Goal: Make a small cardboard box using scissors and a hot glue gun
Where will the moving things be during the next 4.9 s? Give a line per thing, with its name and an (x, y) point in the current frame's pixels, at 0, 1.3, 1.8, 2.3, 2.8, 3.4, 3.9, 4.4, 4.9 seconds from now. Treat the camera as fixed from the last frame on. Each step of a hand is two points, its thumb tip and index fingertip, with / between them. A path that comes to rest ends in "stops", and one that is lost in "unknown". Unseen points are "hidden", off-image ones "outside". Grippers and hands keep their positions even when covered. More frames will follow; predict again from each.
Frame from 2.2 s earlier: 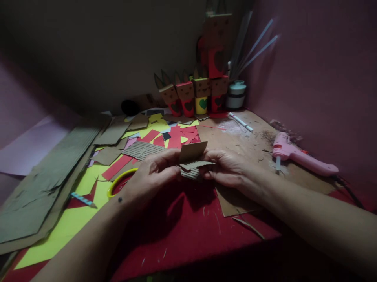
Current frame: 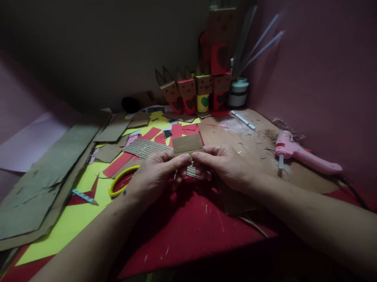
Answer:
small folded cardboard piece: (187, 146) (193, 147) (195, 151) (200, 150) (206, 168) (206, 161) (203, 168) (199, 165) (202, 152)
left hand: (193, 156)/(186, 172) (194, 161)/(188, 169) (193, 164)/(191, 171) (181, 150)/(180, 149) (196, 170)/(185, 135) (189, 167)/(196, 154) (172, 153)/(176, 150) (173, 149)/(175, 148) (190, 166)/(203, 159)
right hand: (190, 154)/(196, 168) (189, 158)/(192, 161) (204, 136)/(185, 132) (220, 136)/(194, 131) (213, 131)/(185, 144) (212, 126)/(190, 143) (203, 138)/(186, 152) (197, 146)/(184, 153) (203, 135)/(193, 142)

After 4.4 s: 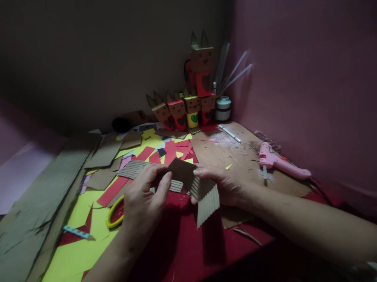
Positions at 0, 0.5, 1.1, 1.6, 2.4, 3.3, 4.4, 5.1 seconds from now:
small folded cardboard piece: (196, 186) (198, 173) (188, 173) (187, 181) (194, 188) (190, 179) (192, 188) (189, 187)
left hand: (171, 173)/(173, 172) (189, 188)/(199, 181) (178, 177)/(171, 160) (190, 181)/(190, 180) (189, 184)/(191, 180) (190, 180)/(186, 172) (189, 175)/(185, 191) (186, 180)/(186, 188)
right hand: (193, 171)/(182, 175) (197, 157)/(189, 163) (191, 178)/(187, 180) (193, 180)/(189, 178) (192, 180)/(196, 175) (192, 176)/(188, 167) (188, 180)/(187, 183) (179, 194)/(184, 198)

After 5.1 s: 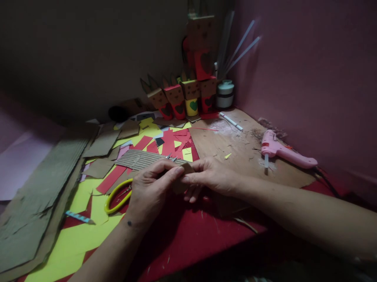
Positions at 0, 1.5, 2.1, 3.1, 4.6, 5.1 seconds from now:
small folded cardboard piece: (184, 176) (184, 167) (184, 176) (181, 175) (180, 161) (179, 159)
left hand: (181, 169)/(181, 177) (183, 153)/(183, 162) (188, 161)/(186, 169) (188, 170)/(185, 179) (180, 160)/(176, 149) (165, 148)/(177, 170)
right hand: (173, 183)/(178, 187) (187, 159)/(188, 165) (184, 175)/(186, 182) (179, 180)/(192, 188) (189, 158)/(179, 146) (194, 160)/(182, 145)

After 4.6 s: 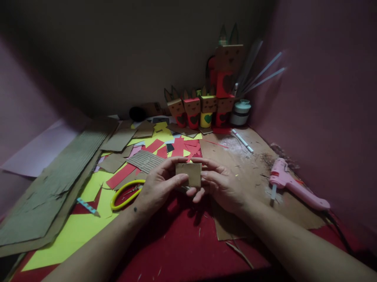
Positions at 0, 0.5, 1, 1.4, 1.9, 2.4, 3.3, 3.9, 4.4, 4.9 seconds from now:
small folded cardboard piece: (189, 175) (189, 174) (193, 186) (203, 184) (210, 196) (215, 181) (225, 158) (216, 165) (214, 167) (220, 159)
long cardboard strip with printed numbers: (151, 163) (151, 163) (151, 163) (151, 163) (151, 163) (151, 163) (139, 127) (174, 173) (160, 200) (143, 154)
scissors with yellow and red handles: (134, 190) (134, 190) (134, 190) (134, 190) (150, 191) (114, 193) (107, 195) stops
left hand: (189, 174)/(187, 162) (178, 162)/(185, 184) (197, 192)/(191, 153) (200, 196)/(195, 167) (141, 206)/(150, 188) (113, 201)/(107, 192) (133, 134)/(134, 144) (169, 149)/(165, 161) (180, 169)/(180, 169) (177, 168)/(178, 167)
right hand: (198, 175)/(190, 160) (203, 178)/(194, 159) (198, 169)/(200, 164) (198, 171)/(196, 169) (205, 176)/(207, 168) (210, 166)/(203, 166) (227, 145)/(215, 144) (218, 151)/(205, 153) (216, 152)/(205, 155) (224, 145)/(209, 149)

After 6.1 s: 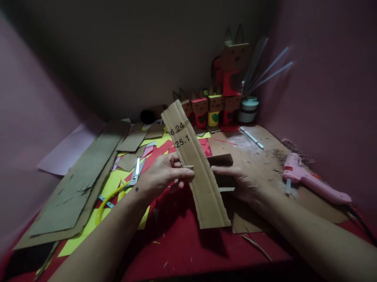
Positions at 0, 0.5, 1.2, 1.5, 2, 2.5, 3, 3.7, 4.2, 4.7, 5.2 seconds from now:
small folded cardboard piece: (223, 172) (225, 191) (223, 188) (223, 186) (223, 184) (222, 173) (214, 174) (218, 171) (215, 181) (218, 183) (219, 167)
long cardboard strip with printed numbers: (197, 166) (197, 164) (199, 165) (199, 164) (199, 166) (191, 152) (188, 146) (200, 140) (194, 127) (171, 107) (205, 133)
left hand: (196, 174)/(195, 168) (191, 165)/(190, 176) (191, 161)/(188, 161) (191, 161)/(188, 165) (181, 160)/(176, 161) (198, 174)/(198, 174) (204, 175)/(201, 165) (204, 178)/(203, 180) (206, 176)/(206, 180) (198, 167)/(199, 171) (208, 187)/(212, 192)
right hand: (208, 169)/(203, 164) (209, 179)/(203, 177) (207, 175)/(200, 173) (208, 175)/(201, 169) (209, 174)/(202, 167) (213, 155)/(211, 166) (205, 177)/(200, 166) (210, 160)/(208, 162) (210, 154)/(209, 152) (213, 164)/(213, 157) (222, 148)/(222, 144)

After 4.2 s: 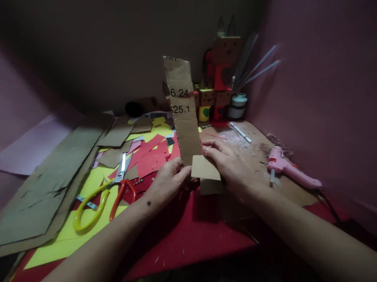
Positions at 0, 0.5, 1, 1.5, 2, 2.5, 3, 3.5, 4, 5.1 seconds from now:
small folded cardboard piece: (207, 174) (209, 176) (210, 160) (200, 162) (196, 159) (196, 161) stops
long cardboard strip with printed numbers: (185, 119) (161, 96) (196, 126) (195, 135) (193, 128) (194, 134) stops
left hand: (198, 170)/(197, 174) (189, 160)/(190, 165) (199, 181)/(204, 185) (203, 176)/(199, 186) (199, 178)/(197, 177) (200, 177)/(192, 181) (201, 179)/(196, 182) (199, 176)/(195, 182) (199, 178)/(199, 181) (197, 176)/(197, 183)
right hand: (202, 147)/(201, 146) (205, 158)/(204, 151) (213, 142)/(214, 137) (205, 141)/(206, 137) (201, 129)/(202, 139) (191, 140)/(194, 139) (192, 144)/(195, 139) (193, 147)/(195, 138) (196, 137)/(191, 133) (191, 150)/(183, 149)

